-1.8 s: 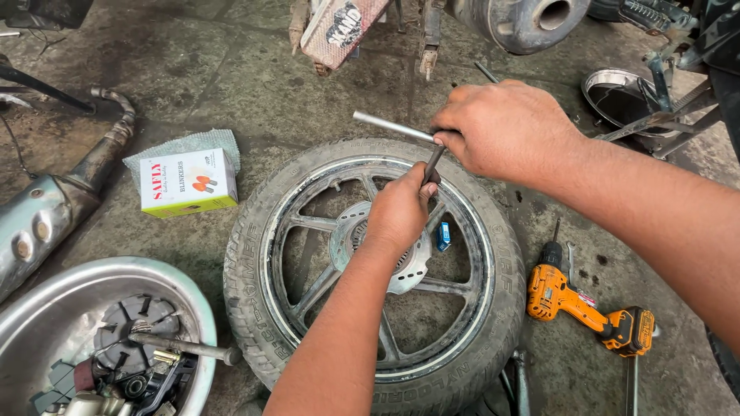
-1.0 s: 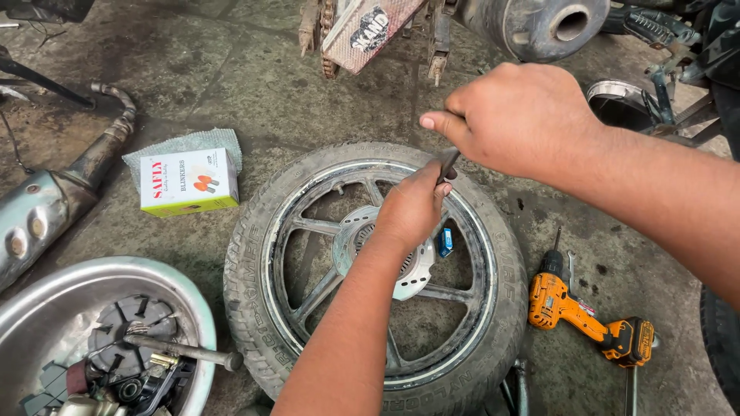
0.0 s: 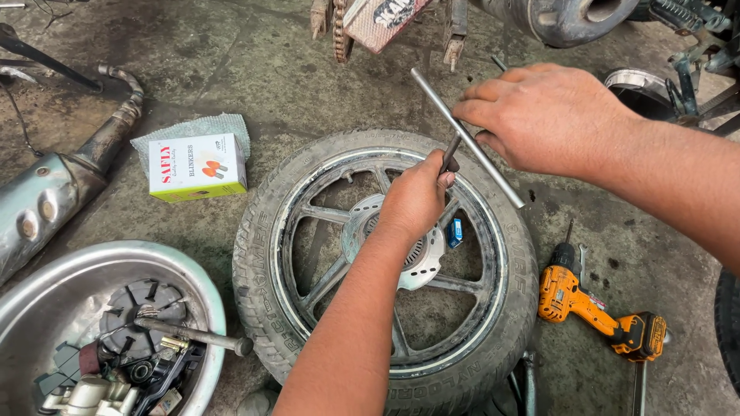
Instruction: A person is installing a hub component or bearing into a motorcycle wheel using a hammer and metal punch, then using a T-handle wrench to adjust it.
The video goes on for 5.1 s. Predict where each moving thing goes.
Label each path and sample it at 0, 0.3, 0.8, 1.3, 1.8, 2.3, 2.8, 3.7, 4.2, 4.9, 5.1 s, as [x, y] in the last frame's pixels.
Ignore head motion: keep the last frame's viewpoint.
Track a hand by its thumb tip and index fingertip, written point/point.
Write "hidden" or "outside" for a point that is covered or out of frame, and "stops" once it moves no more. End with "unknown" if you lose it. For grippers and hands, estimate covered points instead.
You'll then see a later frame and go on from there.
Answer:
metal T-handle wrench: [454, 146] [452, 154] [451, 153] [473, 165] [475, 172] [466, 181] [442, 183] [451, 162] [449, 162] [447, 161] [463, 162]
left hand: [452, 173]/[446, 170] [451, 176]/[447, 170] [442, 161]/[434, 150] [423, 106]/[441, 141] [433, 96]/[451, 147] [440, 143]/[449, 167] [440, 217]/[436, 216] [452, 190]/[437, 183] [460, 178]/[444, 163] [456, 177]/[447, 171] [460, 183]/[448, 169]
right hand: [490, 139]/[458, 106] [464, 163]/[473, 126] [438, 133]/[464, 136] [465, 135]/[478, 149] [470, 134]/[489, 154] [465, 162]/[479, 167] [436, 171]/[457, 166] [464, 119]/[455, 92] [460, 152]/[462, 139] [476, 164]/[465, 131] [465, 121]/[486, 117]

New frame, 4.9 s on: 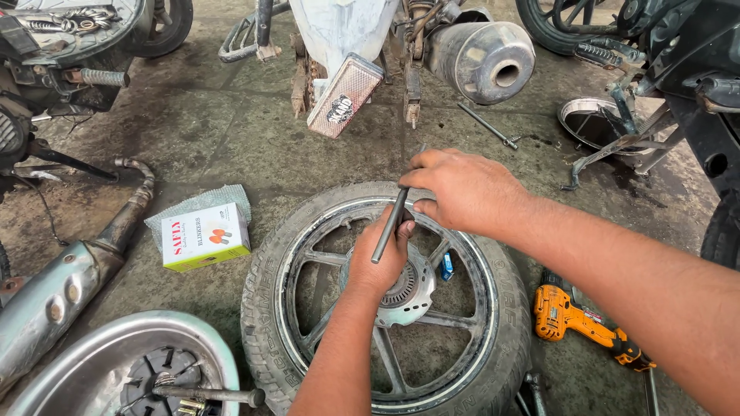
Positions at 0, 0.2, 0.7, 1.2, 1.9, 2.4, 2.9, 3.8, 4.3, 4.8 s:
metal T-handle wrench: [400, 210] [415, 208] [407, 210] [406, 213] [412, 231] [417, 225] [424, 233] [400, 229] [404, 228] [407, 236]
left hand: [413, 221]/[406, 216] [418, 226]/[408, 215] [417, 223]/[405, 217] [416, 225]/[405, 214] [343, 332]/[312, 303] [344, 338]/[314, 320] stops
right hand: [419, 211]/[406, 185] [405, 177]/[424, 171] [399, 191]/[416, 184] [414, 206]/[413, 194] [387, 217]/[425, 221] [412, 226]/[429, 220] [434, 242]/[422, 232] [409, 232]/[403, 237] [417, 235]/[403, 237] [419, 241]/[398, 243]

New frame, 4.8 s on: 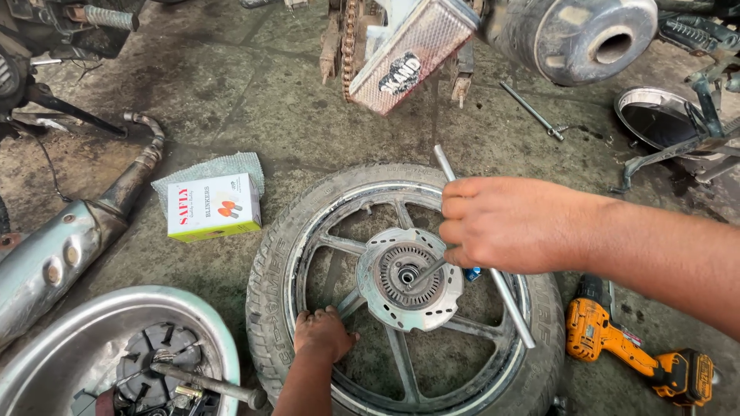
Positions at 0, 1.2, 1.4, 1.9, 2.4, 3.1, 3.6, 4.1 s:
metal T-handle wrench: [462, 247] [453, 247] [458, 243] [470, 224] [467, 220] [499, 222] [501, 223] [505, 221]
left hand: [358, 336]/[326, 315] [358, 338]/[326, 311] [375, 323]/[343, 291] [447, 263]/[448, 253] [444, 263]/[442, 255] [563, 222]/[482, 162] [557, 215]/[486, 163] [523, 243]/[476, 183]
right hand: [478, 256]/[449, 255] [433, 222]/[456, 231] [449, 249]/[475, 237] [489, 221]/[488, 223] [478, 245]/[492, 216] [493, 233]/[495, 207] [491, 234]/[502, 216] [506, 228]/[508, 219]

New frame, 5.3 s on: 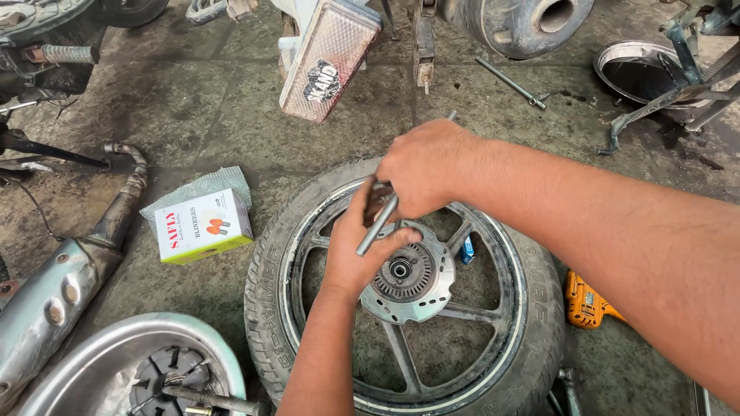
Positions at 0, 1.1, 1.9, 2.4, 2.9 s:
metal T-handle wrench: [395, 199] [402, 194] [572, 205] [644, 180] [652, 181]
left hand: [418, 229]/[381, 191] [390, 179]/[400, 155] [404, 354]/[374, 321] [409, 407]/[382, 394] [400, 395]/[379, 388]
right hand: [404, 216]/[416, 193] [409, 187]/[422, 187] [585, 215]/[601, 205] [636, 162]/[646, 168] [679, 146]/[656, 178]

